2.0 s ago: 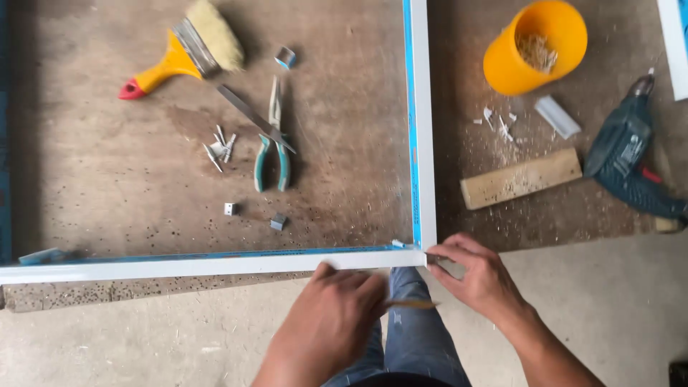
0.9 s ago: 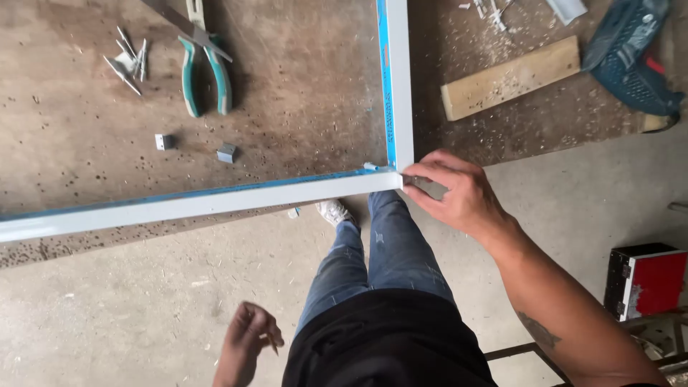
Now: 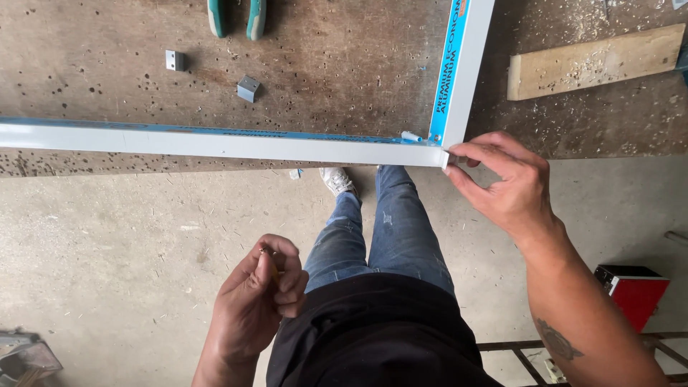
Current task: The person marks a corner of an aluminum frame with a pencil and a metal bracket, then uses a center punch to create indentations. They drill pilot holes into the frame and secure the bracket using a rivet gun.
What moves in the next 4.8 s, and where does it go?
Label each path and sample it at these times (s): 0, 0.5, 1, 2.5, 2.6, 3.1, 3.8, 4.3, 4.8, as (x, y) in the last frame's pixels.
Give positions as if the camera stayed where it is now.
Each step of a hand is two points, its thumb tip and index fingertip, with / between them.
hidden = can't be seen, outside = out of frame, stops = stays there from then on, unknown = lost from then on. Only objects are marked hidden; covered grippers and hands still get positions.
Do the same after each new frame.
yellow pencil: (274, 269) (368, 218) (445, 137) (451, 147) (455, 151) (453, 167) (444, 168) (448, 170) (456, 171)
left hand: (264, 255)/(293, 262) (354, 217)/(384, 220) (470, 145)/(470, 146) (463, 152)/(475, 154) (472, 157)/(480, 157) (469, 166)/(465, 171) (456, 163)/(462, 168) (450, 163)/(463, 169) (452, 160)/(467, 173)

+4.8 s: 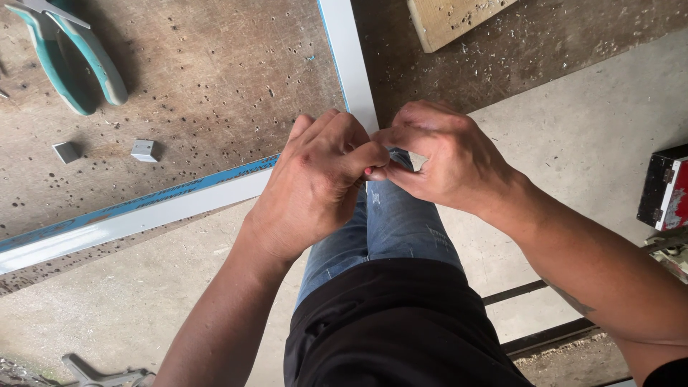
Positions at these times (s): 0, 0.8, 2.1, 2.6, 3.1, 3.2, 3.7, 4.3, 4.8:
yellow pencil: (370, 171) (350, 162) (349, 175) (357, 174) (325, 162) (322, 163) (250, 86) (329, 187) (351, 194)
left hand: (363, 158)/(380, 171) (355, 149)/(371, 159) (353, 155)/(377, 169) (355, 153)/(379, 168) (328, 148)/(345, 166) (326, 149)/(340, 164) (259, 84)/(268, 95) (344, 174)/(363, 172) (345, 171)/(373, 176)

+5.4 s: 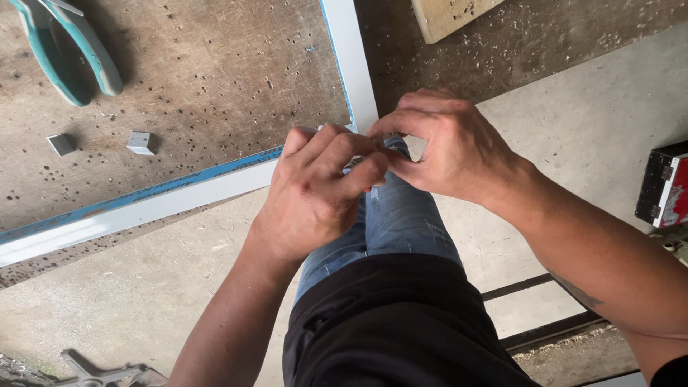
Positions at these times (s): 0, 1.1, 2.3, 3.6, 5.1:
yellow pencil: (368, 187) (114, 149) (136, 144) (214, 5) (201, 11)
small metal angle bracket: (378, 143) (370, 142) (376, 142) (484, 60) (484, 60)
left hand: (364, 157)/(382, 167) (62, 181)/(125, 159) (90, 169)/(140, 145) (208, 36)/outside (353, 147)/(345, 137)

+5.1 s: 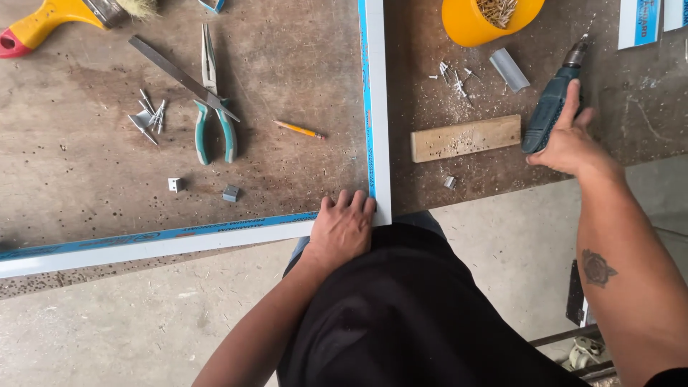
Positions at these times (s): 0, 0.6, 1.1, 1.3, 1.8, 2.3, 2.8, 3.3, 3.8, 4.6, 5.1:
teal electric drill: (550, 108) (649, 212) (558, 321) (509, 324) (481, 326) (481, 323) (479, 324) (477, 318) (484, 315) (489, 312) (480, 315)
left hand: (370, 222)/(364, 214) (383, 231)/(365, 214) (377, 227)/(365, 214) (377, 228)/(364, 216) (390, 230)/(365, 217) (387, 227)/(366, 216) (387, 229)/(365, 217) (368, 221)/(365, 215) stops
right hand: (526, 162)/(580, 82) (667, 232)/(614, 212) (560, 303)/(538, 283) (500, 377)/(501, 287) (461, 362)/(470, 278) (454, 354)/(466, 276) (446, 350)/(457, 267) (443, 355)/(441, 261) (456, 355)/(441, 260) (462, 352)/(446, 257) (463, 357)/(442, 264)

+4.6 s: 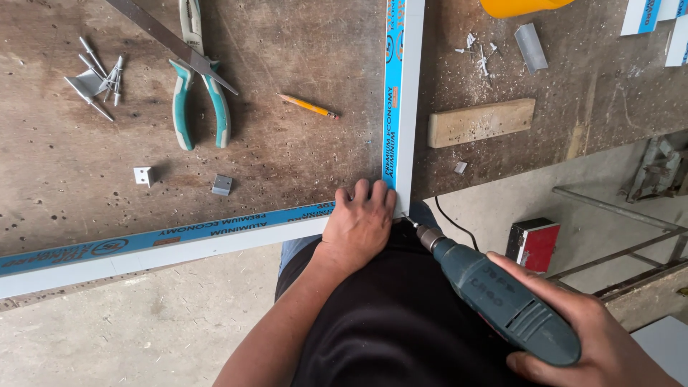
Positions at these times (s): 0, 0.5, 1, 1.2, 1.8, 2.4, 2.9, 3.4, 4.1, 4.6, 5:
teal electric drill: (501, 297) (493, 300) (477, 290) (488, 292) (463, 294) (476, 287) (532, 286) (633, 310) (536, 329) (555, 317) (509, 311)
left hand: (384, 208)/(381, 206) (384, 209)/(382, 205) (383, 208)/(380, 205) (382, 208)/(380, 206) (384, 209)/(382, 203) (384, 208)/(381, 204) (393, 214)/(382, 203) (401, 191)/(387, 188) (542, 253)/(547, 275) (474, 243)/(444, 208) (415, 216)/(384, 209)
right hand: (514, 357)/(486, 256) (516, 362)/(482, 262) (502, 353)/(476, 253) (499, 353)/(479, 252) (481, 361)/(451, 256) (505, 340)/(460, 249) (562, 350)/(525, 249) outside/(642, 274) (520, 362)/(554, 313) (543, 375)/(567, 274) (521, 366)/(505, 270)

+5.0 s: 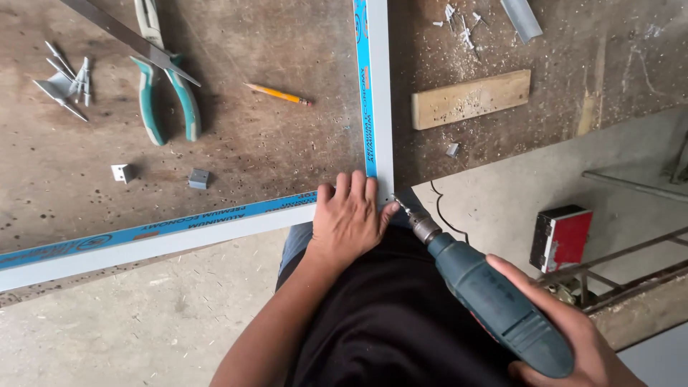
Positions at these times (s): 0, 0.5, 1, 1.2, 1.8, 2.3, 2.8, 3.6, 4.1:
teal electric drill: (495, 299) (485, 297) (484, 297) (484, 296) (480, 296) (483, 294) (485, 288) (492, 239) (451, 243)
left hand: (399, 204)/(367, 198) (393, 200)/(367, 198) (393, 201)/(367, 199) (392, 200)/(368, 198) (390, 207)/(368, 200) (368, 200)/(366, 200) stops
right hand: (505, 358)/(492, 256) (499, 353)/(477, 251) (497, 352)/(477, 251) (496, 349)/(477, 252) (477, 350)/(470, 248) (499, 353)/(465, 243) (508, 355)/(461, 239) (525, 302)/(471, 199) (484, 308)/(429, 204)

